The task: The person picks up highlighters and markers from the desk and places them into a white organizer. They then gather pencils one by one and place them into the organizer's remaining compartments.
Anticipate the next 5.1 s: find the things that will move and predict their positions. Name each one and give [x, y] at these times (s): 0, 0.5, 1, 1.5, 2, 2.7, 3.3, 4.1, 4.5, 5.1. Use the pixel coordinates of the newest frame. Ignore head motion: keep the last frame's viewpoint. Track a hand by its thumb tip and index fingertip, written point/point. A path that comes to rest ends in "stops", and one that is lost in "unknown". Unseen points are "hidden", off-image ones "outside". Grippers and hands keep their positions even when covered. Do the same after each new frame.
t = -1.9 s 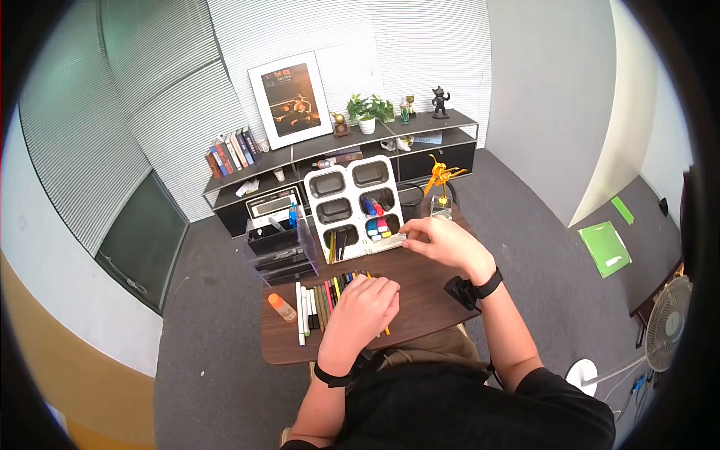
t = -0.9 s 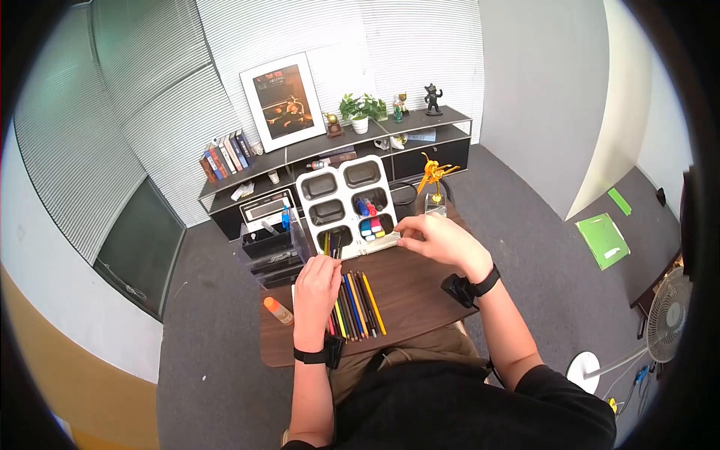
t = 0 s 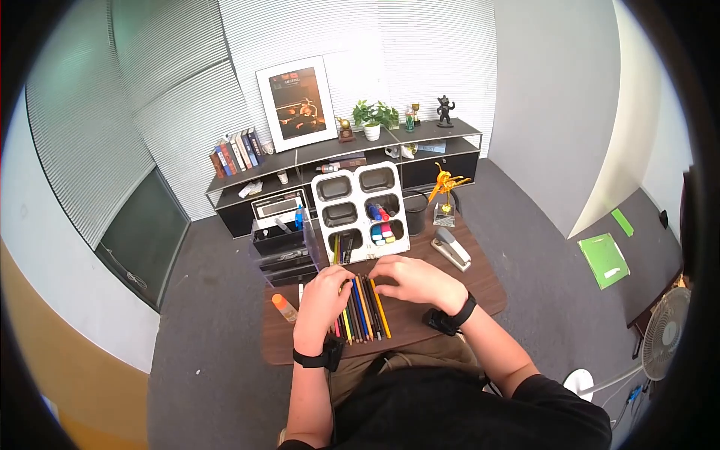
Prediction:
yellow pencil: [381, 309] [381, 309] [381, 309] [381, 309] [380, 300] [369, 265] [358, 245] [343, 248] stops
left hand: [350, 284]/[350, 280] [333, 286]/[342, 285] [329, 287]/[333, 288] [345, 297]/[344, 295] [350, 299]/[345, 298] [342, 294]/[339, 295] stops
right hand: [379, 290]/[376, 276] [363, 286]/[357, 258] [349, 265]/[350, 253] [383, 318]/[382, 299] [392, 331]/[389, 315] [385, 263]/[384, 258] [381, 248]/[376, 243] [364, 286]/[353, 272] [371, 277]/[357, 258] [364, 276]/[350, 249]

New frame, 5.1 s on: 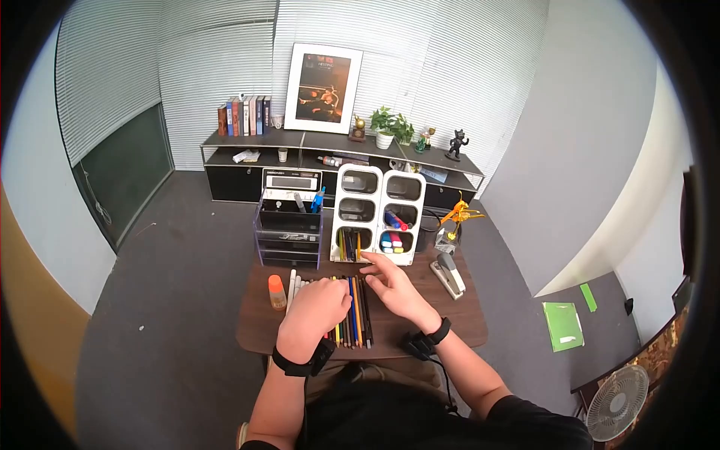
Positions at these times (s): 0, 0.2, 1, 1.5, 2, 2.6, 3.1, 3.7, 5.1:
black pencil: [368, 314] [368, 314] [368, 314] [368, 314] [368, 314] [368, 314] [374, 307] [388, 277] [361, 250]
right hand: [368, 280]/[362, 249] [362, 279]/[358, 251] [358, 273]/[357, 254] [362, 267]/[361, 246] [352, 266]/[356, 252] [374, 299]/[377, 282] [375, 346]/[376, 322] [397, 308]/[397, 299] [363, 266]/[365, 257]

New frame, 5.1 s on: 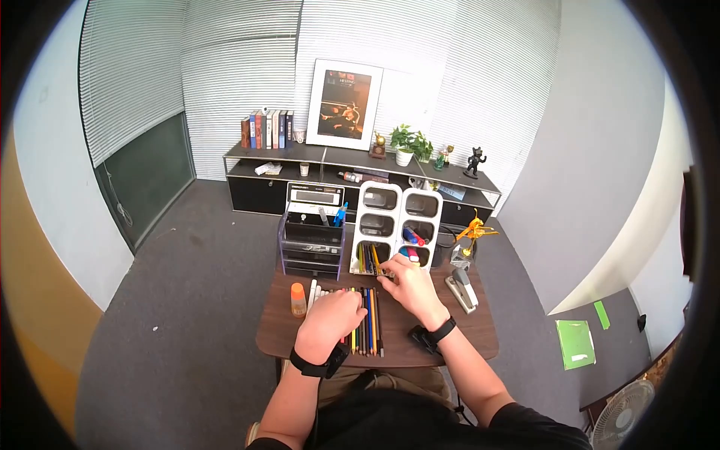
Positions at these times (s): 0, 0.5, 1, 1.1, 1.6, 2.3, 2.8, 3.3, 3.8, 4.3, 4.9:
black pencil with eraser: [378, 322] [378, 322] [380, 321] [379, 321] [396, 306] [414, 272] [402, 263] [387, 264] stops
right hand: [381, 278]/[383, 270] [384, 275]/[385, 267] [379, 355]/[384, 330] [382, 353]/[384, 329] [405, 326]/[409, 312] [433, 271]/[434, 265] [412, 265]/[411, 257] [395, 271]/[395, 266] [396, 282]/[397, 273] [393, 309]/[388, 284] [393, 307]/[390, 276]

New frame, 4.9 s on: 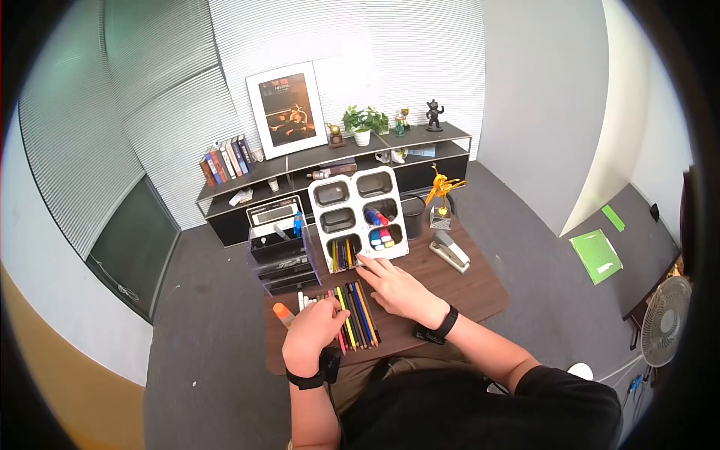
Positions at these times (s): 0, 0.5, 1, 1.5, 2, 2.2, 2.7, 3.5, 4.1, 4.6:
dark gray pencil: [371, 313] [371, 313] [368, 310] [371, 302] [374, 300] [372, 299] [383, 290] [360, 253] [357, 253] [355, 255]
left hand: [347, 312]/[337, 314] [344, 311]/[334, 311] [337, 308]/[329, 305] [336, 308]/[327, 306] [331, 307]/[327, 309] [330, 307]/[327, 309] [332, 308]/[327, 308] [340, 311]/[331, 317] [344, 313]/[333, 321] [347, 313]/[337, 321]
right hand: [377, 294]/[362, 266] [378, 294]/[364, 259] [377, 341]/[370, 318] [383, 346]/[380, 320] [391, 341]/[386, 321] [397, 331]/[390, 318] [399, 317]/[400, 308] [377, 260]/[378, 257] [357, 260]/[357, 249] [367, 276]/[364, 258]

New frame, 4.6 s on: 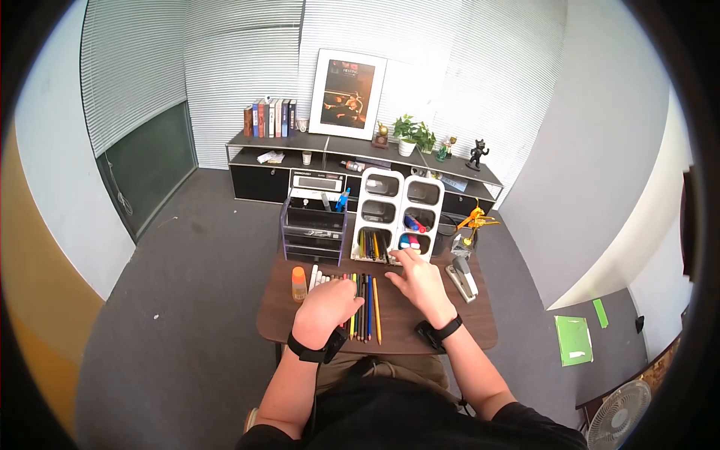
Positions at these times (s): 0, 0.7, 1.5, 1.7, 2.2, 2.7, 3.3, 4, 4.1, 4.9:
light orange pencil: [377, 310] [377, 310] [385, 297] [399, 288] [401, 246] [381, 244] stops
left hand: [360, 301]/[346, 305] [358, 300]/[346, 303] [361, 301]/[350, 299] [367, 296]/[358, 294] [367, 296]/[359, 295] [367, 295]/[357, 296] [367, 299]/[358, 297] [364, 299]/[356, 297] [367, 293]/[360, 291] [388, 266]/[375, 272]
right hand: [390, 273]/[394, 255] [386, 260]/[389, 254] [392, 318]/[393, 311] [412, 291]/[412, 282] [414, 251]/[418, 249] [383, 249]/[386, 246] [382, 251]/[381, 243] [377, 258]/[384, 250] [381, 278]/[387, 266] [375, 346]/[375, 325]

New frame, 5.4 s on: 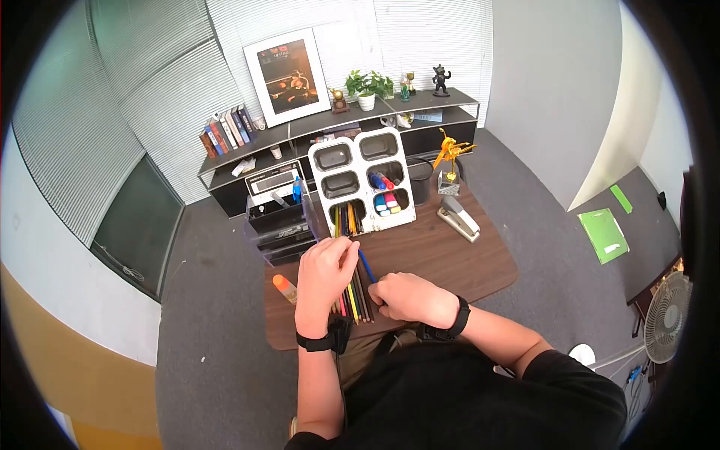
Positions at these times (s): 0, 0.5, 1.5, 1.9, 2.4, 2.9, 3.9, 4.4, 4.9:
blue pencil: [369, 273] [389, 244] [345, 224] stops
dark brown pencil: [364, 292] [364, 292] [364, 292] [364, 292] [367, 283] [376, 280] [357, 220] [345, 223] hidden
left hand: [356, 245]/[346, 254] [338, 240]/[330, 249] [331, 240]/[320, 253] [336, 243]/[325, 257] [339, 244]/[327, 257] [338, 242]/[328, 254] [332, 243]/[319, 257] [329, 242]/[317, 256] [336, 246]/[313, 262]
right hand: [386, 310]/[387, 306] [398, 239]/[399, 232] [361, 238]/[359, 230] [368, 311]/[365, 294] [373, 323]/[370, 301] [389, 316]/[386, 303] [393, 243]/[393, 237] [346, 236]/[344, 227] [375, 304]/[361, 294]

